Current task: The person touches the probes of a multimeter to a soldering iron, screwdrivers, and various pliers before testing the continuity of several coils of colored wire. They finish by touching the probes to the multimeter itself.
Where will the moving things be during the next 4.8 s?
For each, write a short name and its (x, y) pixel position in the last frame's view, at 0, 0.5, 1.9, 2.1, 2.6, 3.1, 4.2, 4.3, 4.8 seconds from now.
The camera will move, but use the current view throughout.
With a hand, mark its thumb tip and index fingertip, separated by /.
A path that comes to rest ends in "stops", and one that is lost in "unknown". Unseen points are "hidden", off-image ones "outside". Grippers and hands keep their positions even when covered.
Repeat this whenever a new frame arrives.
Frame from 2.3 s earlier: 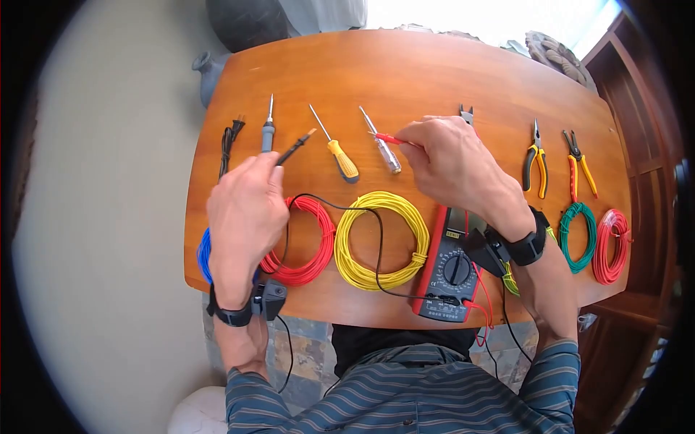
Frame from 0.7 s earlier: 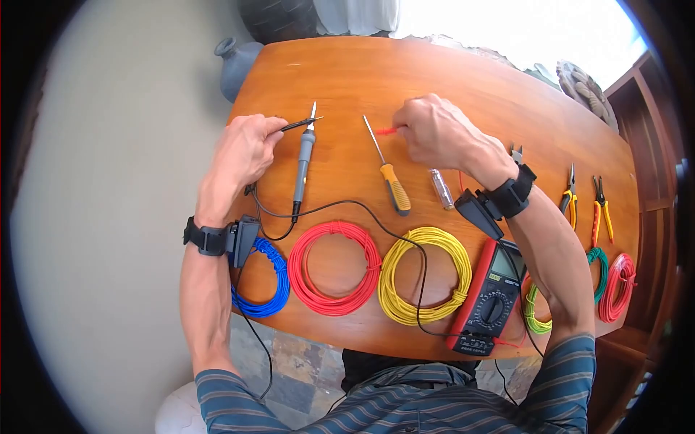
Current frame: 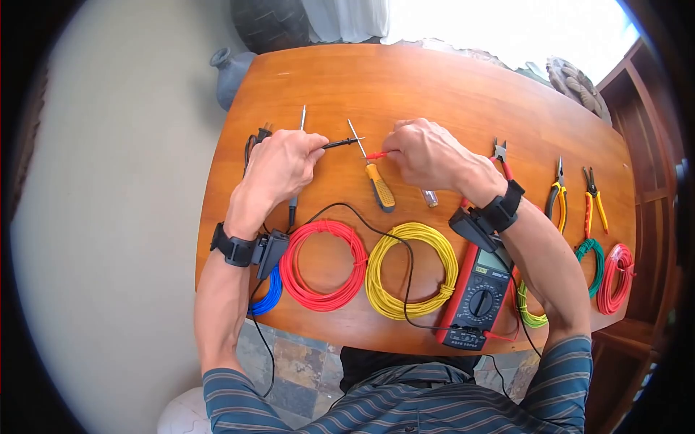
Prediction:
black multimeter probe: (337, 144) (375, 132) (281, 137) (286, 137) (334, 146) (347, 151) (397, 155) (395, 154) (426, 160)
red multimeter probe: (379, 155) (421, 142) (320, 126) (340, 109) (385, 147) (401, 136) (426, 154) (435, 145) (514, 143)
clear tester screwdriver: (428, 195) (428, 195) (428, 195) (428, 195) (428, 195) (428, 195) (428, 195) (431, 179) (463, 175)
left hand: (317, 150)/(321, 144) (354, 142)/(355, 135) (265, 144)/(267, 141) (269, 143)/(272, 139) (314, 152)/(315, 147) (328, 159)/(327, 154) (378, 162)/(378, 155) (374, 162)/(374, 156) (405, 167)/(404, 160)
right hand: (401, 157)/(397, 156) (441, 142)/(434, 139) (337, 126)/(337, 129) (359, 113)/(362, 117) (407, 146)/(399, 145) (423, 140)/(416, 140) (448, 156)/(442, 155) (458, 150)/(452, 149) (534, 152)/(527, 149)

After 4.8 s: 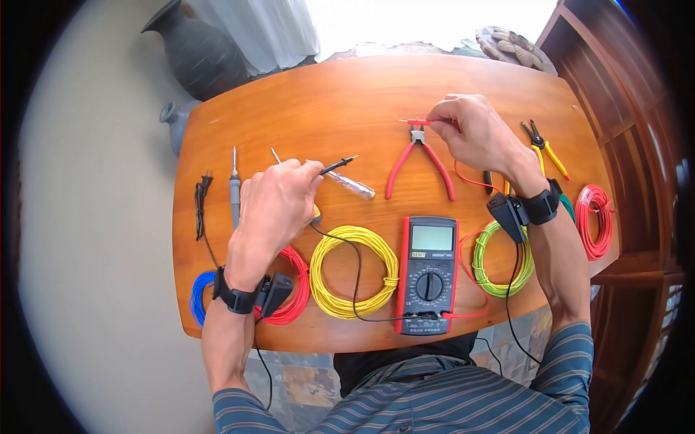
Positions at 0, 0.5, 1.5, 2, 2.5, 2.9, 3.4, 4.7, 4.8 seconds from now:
black multimeter probe: (335, 166) (388, 182) (390, 187) (388, 188) (395, 188) stops
red multimeter probe: (420, 123) (430, 169) (437, 166) (435, 158) (449, 187) (446, 163) (457, 182) (441, 158) (448, 167)
left hand: (315, 179)/(315, 172) (373, 188)/(361, 189) (376, 199)/(365, 194) (375, 199)/(361, 196) (381, 198)/(365, 195) stops
right hand: (443, 125)/(438, 124) (451, 171)/(447, 172) (449, 176)/(457, 181) (449, 165)/(456, 171) (466, 205)/(466, 203) (462, 177)/(464, 179) (473, 200)/(473, 200) (456, 168)/(461, 176) (463, 174)/(468, 181)

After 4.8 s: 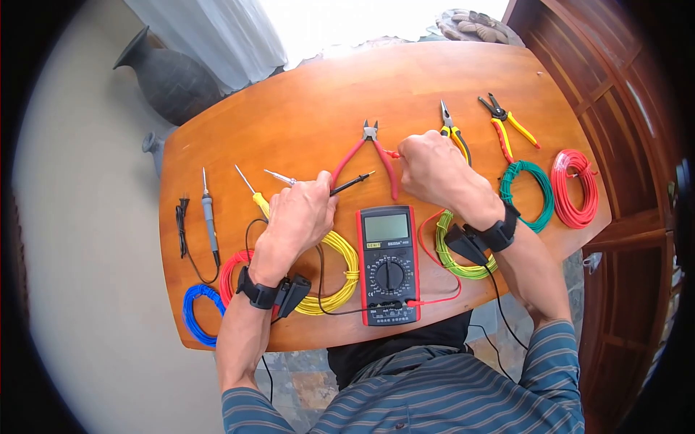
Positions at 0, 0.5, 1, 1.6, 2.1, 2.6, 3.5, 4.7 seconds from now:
black multimeter probe: (349, 184) (332, 186) (379, 210) (445, 148) (435, 126) (444, 110) (500, 121) (571, 180)
red multimeter probe: (395, 155) (429, 159) (619, 156) (529, 145) (458, 129) (493, 109) (513, 119) (596, 181)
left hand: (333, 198)/(320, 192) (324, 193)/(309, 197) (356, 219)/(350, 216) (426, 153)/(420, 150) (421, 131)/(411, 130) (433, 115)/(423, 117) (492, 125)/(480, 125) (564, 180)/(556, 178)
right hand: (412, 159)/(418, 166) (450, 169)/(448, 165) (618, 181)/(618, 164) (544, 153)/(536, 144) (466, 130)/(470, 139) (499, 115)/(498, 120) (519, 121)/(518, 127) (598, 185)/(593, 188)

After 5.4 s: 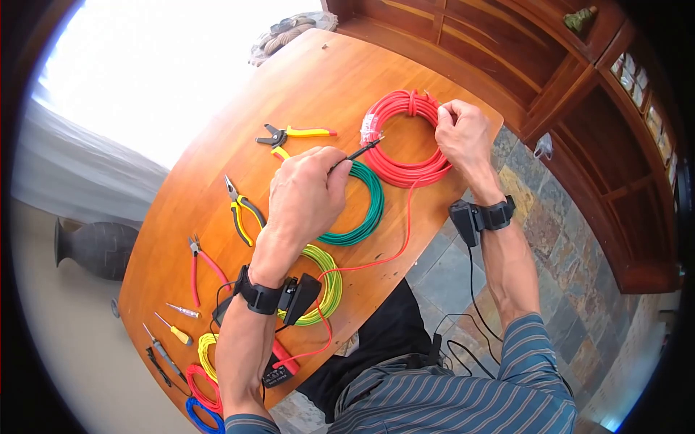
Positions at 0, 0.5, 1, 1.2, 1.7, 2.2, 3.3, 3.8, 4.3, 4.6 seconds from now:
black multimeter probe: (359, 151) (371, 124) (413, 101) (410, 102) (400, 107) (375, 140) (290, 211) (288, 213) stops
red multimeter probe: (435, 105) (440, 107) (440, 106) (438, 106) (437, 106) (434, 106) (349, 178) (375, 180) (380, 186) (380, 186)
left hand: (344, 164)/(341, 164) (356, 138)/(351, 140) (400, 112)/(393, 116) (400, 109)/(392, 115) (389, 112)/(378, 117) (359, 147)/(352, 146) (276, 221)/(274, 221) (274, 223)/(270, 226) (272, 224)/(267, 229) (271, 226)/(267, 230)
right hand: (443, 110)/(440, 119) (442, 111)/(443, 117) (440, 113)/(445, 116) (438, 114)/(444, 117) (436, 118)/(441, 117) (436, 122)/(440, 118) (360, 185)/(366, 183) (383, 186)/(392, 188) (392, 191)/(398, 192) (391, 191)/(397, 193)

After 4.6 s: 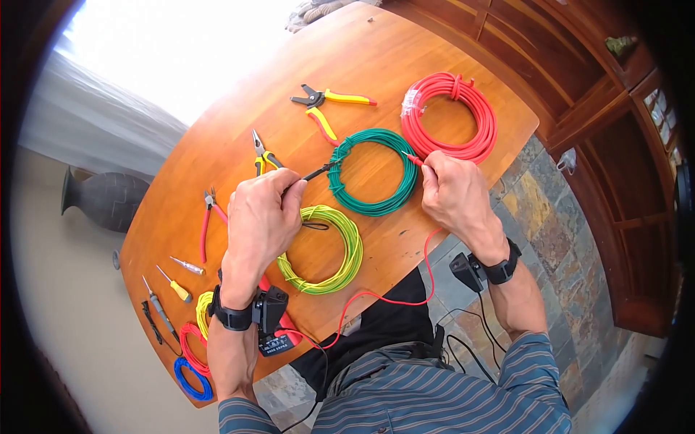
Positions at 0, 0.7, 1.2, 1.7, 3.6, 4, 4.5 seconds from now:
black multimeter probe: (315, 174) (317, 180) (320, 187) (318, 189) (323, 194) (322, 196) (322, 200)
red multimeter probe: (416, 161) (387, 200) (368, 200) (364, 187) (364, 182) (367, 187) (362, 192)
left hand: (300, 183)/(294, 188) (301, 189)/(294, 190) (305, 197)/(299, 198) (303, 199)/(298, 199) (306, 205)/(302, 201) stops
right hand: (426, 167)/(432, 171) (399, 201)/(409, 205) (381, 202)/(388, 202) (373, 192)/(380, 193) (373, 185)/(383, 188) (375, 189)/(386, 191) (371, 195)/(383, 198)

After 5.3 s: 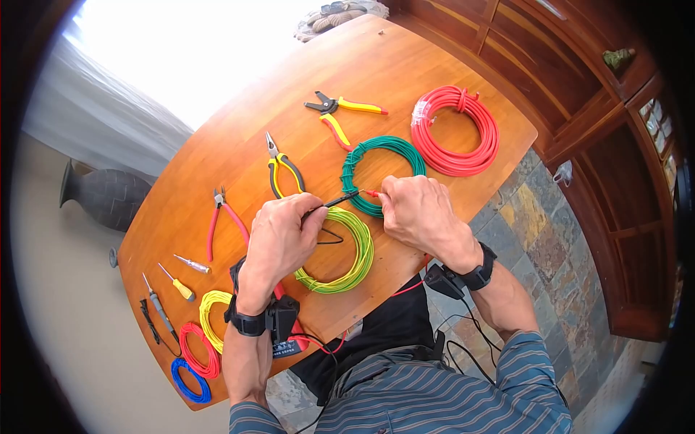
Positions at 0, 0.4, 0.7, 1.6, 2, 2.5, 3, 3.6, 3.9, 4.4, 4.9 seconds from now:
black multimeter probe: (338, 201) (339, 200) (340, 206) (306, 178) (283, 165) (302, 165) (250, 186) (274, 253) (271, 244) (227, 213) (178, 221)
red multimeter probe: (374, 194) (375, 195) (375, 194) (374, 195) (385, 177) (387, 162) (328, 221) (312, 220) (317, 213) (292, 255) (274, 351)
red and black digital multimeter: (288, 337) (288, 337) (288, 337) (288, 337) (288, 337) (288, 337) (288, 337) (288, 337) (288, 337) (288, 337) (260, 326)
left hand: (320, 210)/(317, 207) (321, 211)/(318, 208) (325, 220)/(321, 218) (293, 196)/(288, 194) (267, 188)/(264, 183) (276, 183)/(276, 182) (238, 212)/(237, 216) (258, 263)/(252, 262) (255, 255)/(249, 256) (221, 232)/(219, 238) (178, 241)/(183, 245)
right hand: (383, 197)/(395, 200) (384, 197)/(394, 199) (382, 196)/(392, 198) (383, 200)/(393, 202) (391, 180)/(402, 182) (394, 167)/(400, 165) (340, 223)/(350, 221) (321, 223)/(334, 223) (327, 219)/(335, 218) (301, 272)/(311, 268) (291, 376)/(271, 333)

